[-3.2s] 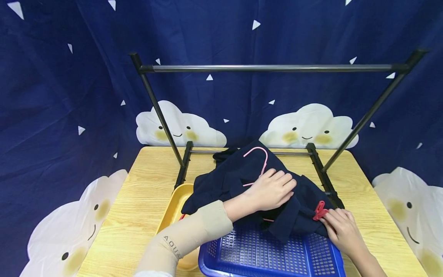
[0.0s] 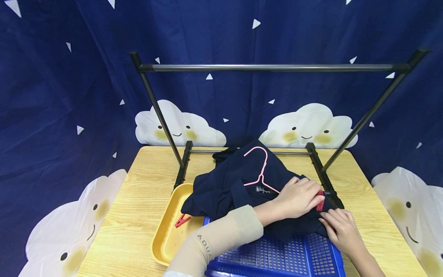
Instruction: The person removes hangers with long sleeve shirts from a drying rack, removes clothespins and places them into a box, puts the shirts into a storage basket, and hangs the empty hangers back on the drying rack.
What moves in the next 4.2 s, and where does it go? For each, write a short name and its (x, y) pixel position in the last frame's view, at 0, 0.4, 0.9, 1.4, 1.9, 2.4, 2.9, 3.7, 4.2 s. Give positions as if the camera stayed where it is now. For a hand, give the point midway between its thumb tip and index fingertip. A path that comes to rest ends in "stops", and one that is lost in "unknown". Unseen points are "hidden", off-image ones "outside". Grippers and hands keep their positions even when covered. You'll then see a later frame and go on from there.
red clothespin: (320, 202) (314, 193) (300, 184) (276, 175) (247, 173) (215, 169) (189, 174) hidden hidden
left hand: (323, 194) (316, 188) (303, 183) (279, 175) (250, 173) (219, 171) (193, 175) (191, 190) (193, 191)

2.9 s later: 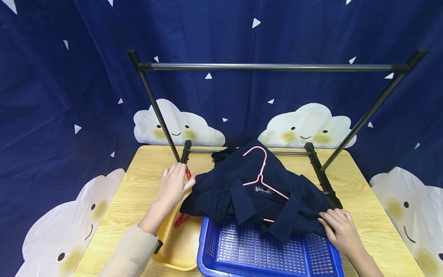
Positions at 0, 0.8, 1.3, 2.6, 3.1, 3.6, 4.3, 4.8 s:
red clothespin: (188, 174) hidden hidden hidden hidden hidden hidden (183, 202)
left hand: (192, 175) (189, 190) (192, 191) (190, 194) (189, 190) (194, 180) (226, 178) (236, 186)

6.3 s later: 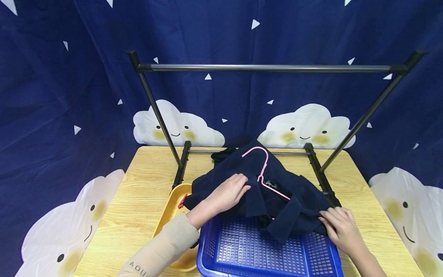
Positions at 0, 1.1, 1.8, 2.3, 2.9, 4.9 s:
pink wire hanger: (261, 178) (261, 173) (259, 176) (254, 172) (249, 167) (251, 165)
left hand: (250, 186) (248, 178) (246, 179) (242, 175) (241, 171) (246, 172)
right hand: (322, 216) (293, 192) (310, 196) (315, 197) (315, 197) (303, 202)

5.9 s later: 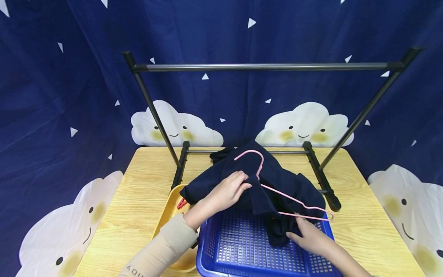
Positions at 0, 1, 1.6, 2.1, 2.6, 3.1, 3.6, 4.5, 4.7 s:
navy long-sleeve shirt: (258, 194) (259, 196) (260, 197) (259, 195) (257, 193) (256, 187) (254, 183) (258, 185) (260, 186)
pink wire hanger: (258, 176) (262, 179) (264, 182) (265, 181) (277, 178) (292, 174) (303, 172) (335, 162) (338, 160)
left hand: (251, 184) (254, 186) (256, 187) (256, 184) (254, 182) (243, 176) (230, 167) (217, 160) (223, 164)
right hand: (291, 222) (289, 195) (285, 197) (290, 196) (302, 193) (317, 192) (329, 190) (352, 182) (356, 180)

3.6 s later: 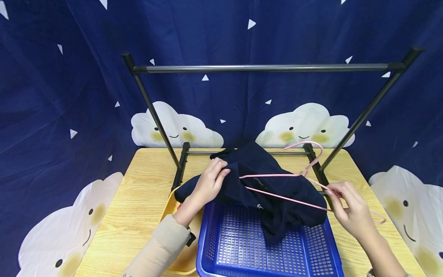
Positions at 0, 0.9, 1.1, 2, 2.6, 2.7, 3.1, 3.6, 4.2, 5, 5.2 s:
navy long-sleeve shirt: (255, 185) (259, 187) (260, 187) (262, 184) (262, 192) (262, 192) (263, 193) (264, 190) (261, 196) stops
pink wire hanger: (304, 173) (336, 163) (339, 161) (335, 156) (329, 157) (329, 157) (328, 157) (328, 158) (328, 155) (323, 147) (320, 145)
left hand: (230, 169) (217, 161) (223, 165) (279, 208) (280, 219) (278, 221) (272, 224) (272, 214) (242, 168) (165, 133) (164, 133)
right hand: (330, 192) (353, 184) (357, 182) (352, 176) (348, 176) (347, 176) (345, 176) (345, 177) (345, 174) (343, 165) (341, 162)

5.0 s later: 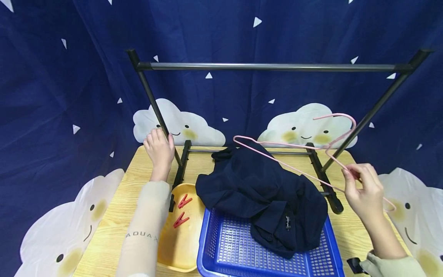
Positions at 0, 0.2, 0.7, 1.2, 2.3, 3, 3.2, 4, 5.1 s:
pink wire hanger: (327, 148) (324, 146) (327, 126) (344, 97) (338, 99) stops
left hand: (167, 131) (166, 131) (169, 133) (169, 134) (170, 134) (170, 134) (170, 134) (169, 134) (191, 124)
right hand: (347, 166) (345, 163) (348, 147) (362, 126) (351, 126) (348, 126) (348, 127) (349, 126) (322, 137)

